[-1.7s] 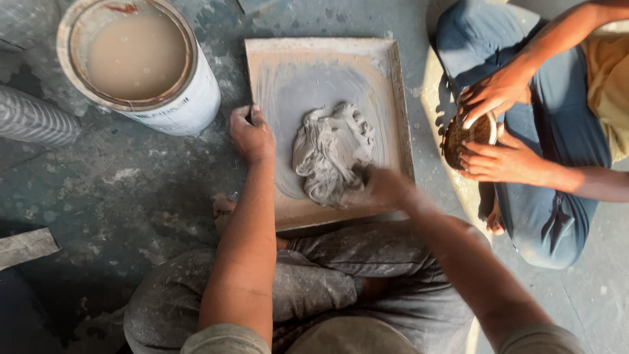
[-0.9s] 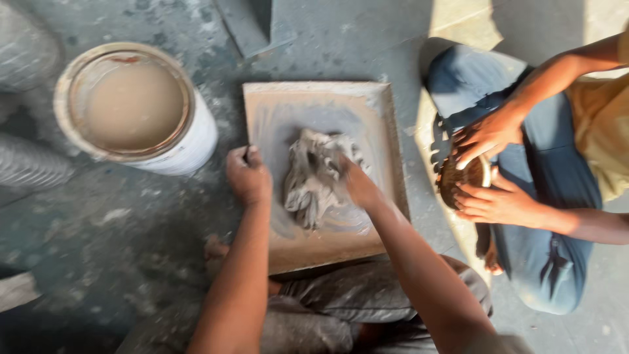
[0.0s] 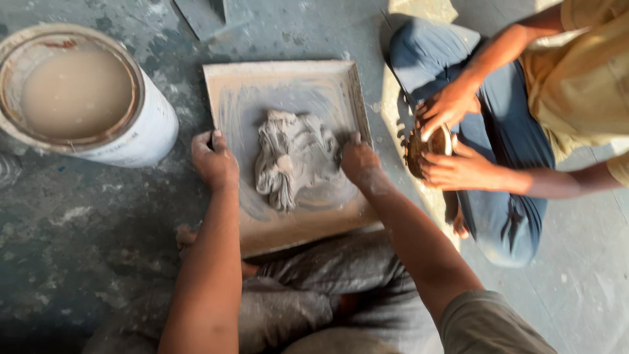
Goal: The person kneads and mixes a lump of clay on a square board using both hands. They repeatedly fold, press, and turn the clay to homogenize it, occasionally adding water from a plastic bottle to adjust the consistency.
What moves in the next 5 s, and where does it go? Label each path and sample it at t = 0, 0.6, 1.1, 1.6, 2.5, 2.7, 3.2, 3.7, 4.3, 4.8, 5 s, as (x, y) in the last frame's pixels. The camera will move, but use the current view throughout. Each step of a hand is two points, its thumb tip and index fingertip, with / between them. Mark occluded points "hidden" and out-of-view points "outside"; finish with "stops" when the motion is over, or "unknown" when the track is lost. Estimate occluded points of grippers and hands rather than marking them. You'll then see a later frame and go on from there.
lump of grey clay: (295, 157) (295, 157) (295, 157) (295, 157) (295, 157) (295, 157) (294, 150) (293, 149) (297, 151) (288, 151) (275, 143)
left hand: (214, 129)/(211, 132) (217, 132)/(215, 136) (218, 126)/(212, 129) (217, 129)/(212, 133) (216, 134)/(212, 138) (217, 130)/(213, 134) (217, 130)/(214, 135) (215, 130)/(212, 134) (211, 131)/(210, 135) (207, 133)/(211, 137) (198, 134)/(213, 138)
right hand: (346, 150)/(353, 142) (346, 207)/(352, 207) (320, 210)/(323, 198) (337, 220)/(322, 222) (336, 227)/(313, 220) (328, 230)/(311, 239) (280, 246)/(258, 250) (271, 231)/(258, 230) (297, 136)/(302, 136) (253, 154)/(245, 131) (237, 129)/(233, 117)

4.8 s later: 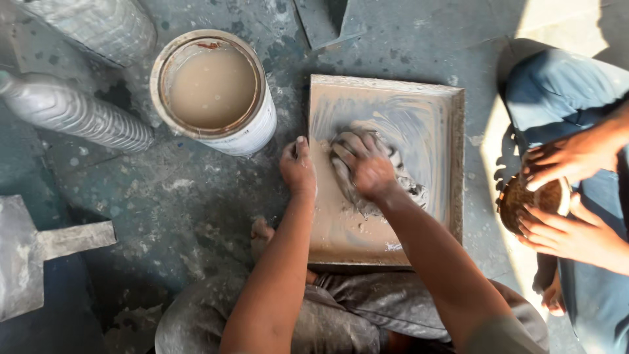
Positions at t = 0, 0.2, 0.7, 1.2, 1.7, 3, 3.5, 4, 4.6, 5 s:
lump of grey clay: (374, 171) (360, 159) (380, 172) (373, 175) (382, 164) (369, 165) (380, 170) (377, 150) (377, 161) (371, 161)
left hand: (301, 138)/(302, 141) (293, 138)/(303, 142) (282, 133)/(305, 133) (283, 135)/(301, 138) (281, 139)/(302, 135) (280, 136)/(302, 142) (282, 136)/(301, 137) (284, 130)/(302, 136) (298, 135)/(304, 141) (310, 135)/(300, 135)
right hand: (338, 166)/(336, 143) (328, 138)/(326, 126) (325, 222)/(318, 201) (375, 252)/(359, 255) (318, 197)/(314, 184) (315, 142)/(315, 123) (386, 198)/(384, 180) (321, 151)/(316, 135) (338, 153)/(343, 126) (368, 112)/(376, 101)

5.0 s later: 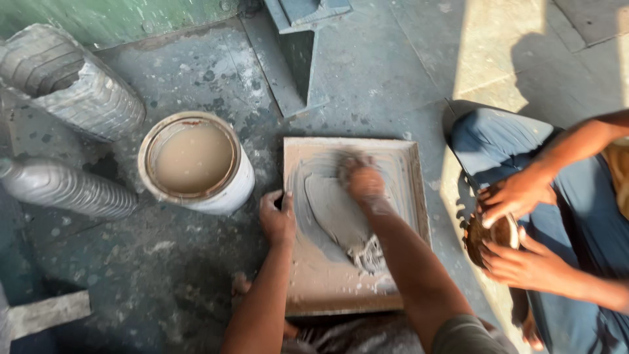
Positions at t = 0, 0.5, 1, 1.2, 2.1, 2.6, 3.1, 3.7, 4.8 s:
lump of grey clay: (346, 212) (341, 221) (350, 222) (357, 235) (370, 242) (336, 210) (365, 238) (357, 228) (359, 238)
left hand: (288, 192)/(280, 193) (288, 190)/(281, 184) (272, 188)/(282, 190) (280, 191)/(279, 189) (282, 191)/(279, 188) (276, 187)/(279, 190) (269, 188)/(278, 189) (285, 192)/(279, 191) (281, 189)/(277, 188)
right hand: (339, 169)/(345, 159) (335, 261)/(334, 243) (298, 226)/(296, 200) (340, 284)/(332, 267) (361, 277)/(357, 253) (297, 183)/(299, 161) (371, 268)/(370, 249) (331, 181)/(336, 158) (347, 285)/(337, 266)

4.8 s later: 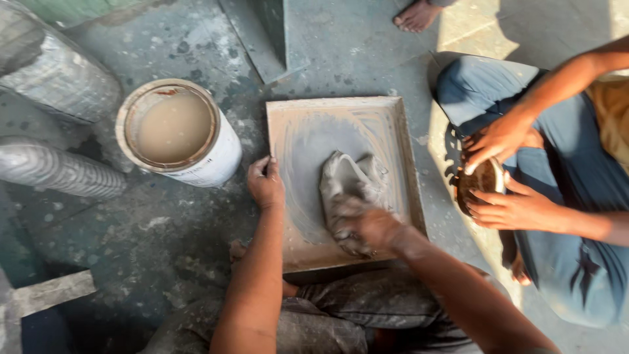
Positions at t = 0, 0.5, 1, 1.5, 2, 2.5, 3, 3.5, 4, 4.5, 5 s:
lump of grey clay: (352, 197) (349, 201) (356, 205) (347, 192) (346, 188) (339, 162) (352, 183) (345, 157) (340, 181) (338, 171) (342, 178)
left hand: (272, 157)/(268, 157) (272, 158)/(267, 157) (273, 156)/(268, 155) (273, 154)/(270, 153) (275, 159)/(271, 158) (274, 160)/(270, 159) (274, 159)/(270, 157) (274, 158)/(271, 158) (275, 162)/(271, 161) (272, 161)/(263, 156) (238, 157)/(174, 184)
right hand: (343, 241)/(333, 225) (339, 159)/(333, 171) (378, 217)/(385, 194) (351, 181)/(358, 174) (368, 228)/(342, 223) (312, 149)/(313, 136) (357, 218)/(376, 183) (333, 162)/(350, 129) (346, 213)/(346, 192) (313, 211)/(327, 174) (327, 235)/(333, 201)

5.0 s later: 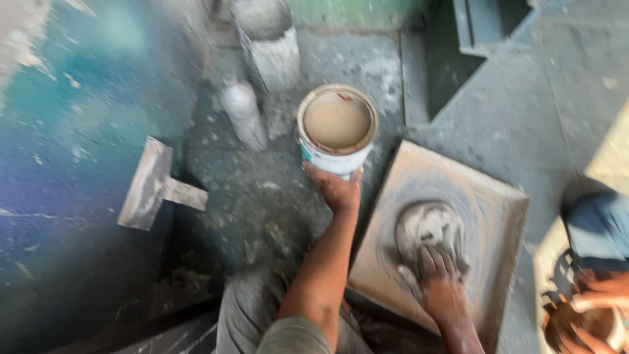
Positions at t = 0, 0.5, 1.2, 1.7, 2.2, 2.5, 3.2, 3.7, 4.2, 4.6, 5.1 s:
lump of grey clay: (429, 236) (430, 229) (429, 230) (425, 232) (429, 249) stops
white paint can: (337, 132) (340, 103) (335, 106) (335, 106) (335, 106) (335, 106) (335, 106) (336, 116) (341, 92) (363, 42) (363, 51)
round metal can lid: (584, 329) (584, 329) (584, 329) (584, 329) (592, 318) (505, 232) (327, 84) (334, 80) (344, 75) (364, 23) (365, 6)
small bottle cap: (236, 92) (236, 92) hidden hidden hidden (230, 80) (227, 78) stops
left hand: (361, 170)/(304, 164) (359, 144)/(305, 134) (297, 143)/(291, 138) unknown
right hand: (401, 276)/(422, 250) (399, 254)/(418, 236) (417, 259)/(427, 232) (406, 262)/(427, 248) (596, 314)/(613, 327) (516, 257)/(526, 257) (349, 127)/(338, 113) (408, 254)/(406, 233) (407, 288)/(406, 261) (415, 258)/(413, 239) (413, 275)/(412, 256)

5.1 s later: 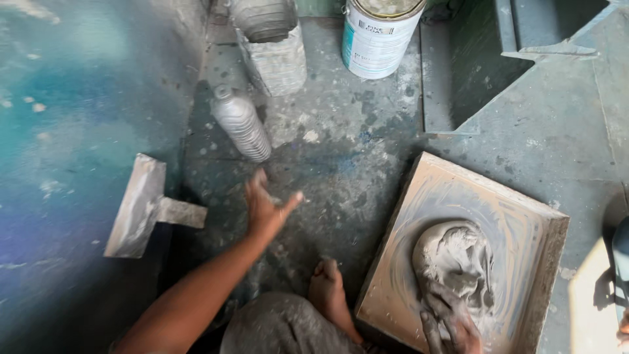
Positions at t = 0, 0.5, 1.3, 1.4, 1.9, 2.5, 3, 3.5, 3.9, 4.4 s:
lump of grey clay: (454, 267) (454, 267) (454, 267) (454, 267) (454, 267) (461, 273) (467, 283) stops
ribbed plastic water bottle: (241, 123) (239, 90) (446, 268) (445, 277) (427, 271) (408, 245) (400, 240) stops
small bottle cap: (222, 92) (232, 52) (572, 329) (566, 336) hidden hidden (546, 343) (545, 333) (535, 331) (527, 327)
left hand: (303, 192)/(263, 169) (270, 107)/(220, 89) (420, 266)/(437, 235) (421, 276)/(436, 240) (398, 273)/(423, 246) (386, 240)/(409, 226) (387, 241)/(404, 232) stops
right hand: (438, 316)/(437, 294) (430, 314)/(427, 296) (510, 270)/(516, 276) (506, 282)/(510, 282) (549, 329)/(565, 319) (454, 312)/(457, 284) (515, 329)/(516, 318) (504, 317)/(518, 302) (494, 317)/(506, 304) (488, 317)/(500, 302)

